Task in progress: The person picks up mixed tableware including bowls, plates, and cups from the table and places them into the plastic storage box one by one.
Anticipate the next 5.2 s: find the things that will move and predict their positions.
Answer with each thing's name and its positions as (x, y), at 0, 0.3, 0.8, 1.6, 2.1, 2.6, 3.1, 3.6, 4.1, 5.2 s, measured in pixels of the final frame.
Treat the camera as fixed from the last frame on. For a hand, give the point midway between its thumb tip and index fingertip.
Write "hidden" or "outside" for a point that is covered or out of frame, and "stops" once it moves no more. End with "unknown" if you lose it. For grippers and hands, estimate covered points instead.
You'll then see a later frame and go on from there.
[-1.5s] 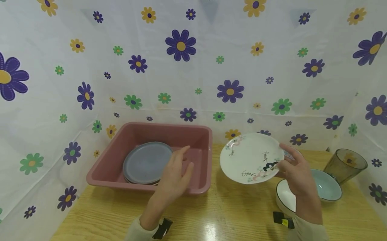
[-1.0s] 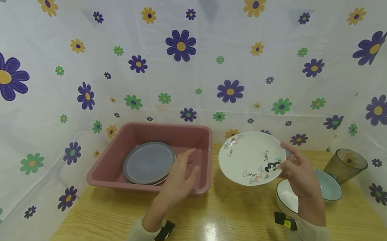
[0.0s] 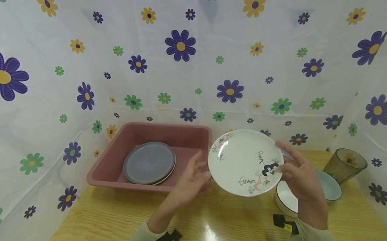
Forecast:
white plate with cartoon print: (246, 163) (242, 166) (238, 171) (237, 175) (236, 175) (231, 173) (224, 170) (222, 170) (214, 164) (192, 150)
left hand: (199, 158) (200, 158) (199, 157) (202, 165) (200, 164) (195, 162) (189, 159) (188, 159) (181, 156) (161, 148)
right hand: (265, 151) (260, 153) (257, 155) (257, 156) (255, 155) (250, 154) (245, 151) (242, 149) (237, 150) (211, 162)

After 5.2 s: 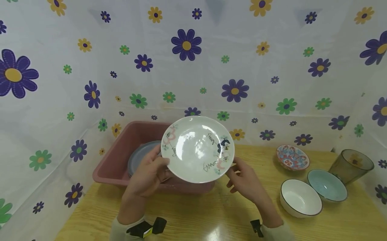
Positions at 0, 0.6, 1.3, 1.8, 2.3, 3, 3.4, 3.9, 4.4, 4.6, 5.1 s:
white plate with cartoon print: (198, 149) (181, 142) (164, 138) (157, 140) (156, 144) (154, 148) (155, 149) (155, 150) (153, 152) stops
left hand: (167, 147) (153, 143) (141, 140) (137, 141) (137, 146) (136, 147) (138, 148) (139, 148) (141, 150) (140, 151) (135, 154)
right hand: (216, 161) (207, 168) (203, 174) (203, 175) (203, 172) (204, 168) stops

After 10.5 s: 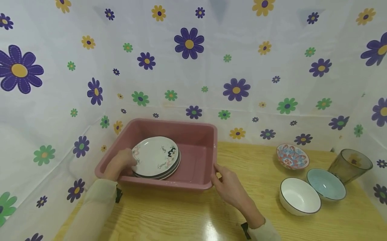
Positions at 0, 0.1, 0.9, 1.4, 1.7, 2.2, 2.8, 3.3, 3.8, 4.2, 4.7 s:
left hand: (132, 161) (133, 159) (148, 147) (163, 148) (170, 148) (177, 150) (183, 152) (195, 159) (204, 166) (205, 168) (206, 170)
right hand: (204, 165) (204, 165) (205, 165) (210, 165) (217, 162) (229, 157) (249, 152) (273, 151) (309, 162) (314, 177) (295, 179)

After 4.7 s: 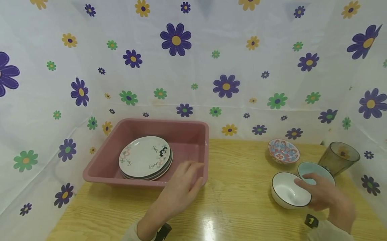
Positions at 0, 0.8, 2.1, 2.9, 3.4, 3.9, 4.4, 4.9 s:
white bowl with dark rim: (291, 191) (290, 191) (279, 187) (277, 182) (274, 171) (273, 163) (261, 160) (250, 157)
right hand: (286, 174) (285, 174) (278, 175) (277, 171) (277, 165) (276, 157) (265, 149) (256, 147)

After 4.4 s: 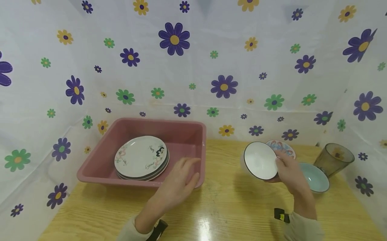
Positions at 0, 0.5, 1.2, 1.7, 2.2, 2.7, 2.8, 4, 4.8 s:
white bowl with dark rim: (260, 161) (250, 160) (238, 162) (227, 169) (220, 174) (219, 174) (219, 174) (217, 174) (209, 171)
left hand: (193, 164) (194, 164) (191, 162) (193, 161) (194, 161) (196, 164) (195, 164) (193, 164) (186, 160)
right hand: (262, 150) (254, 148) (240, 149) (230, 152) (222, 155) (222, 156) (221, 156) (220, 156) (214, 154)

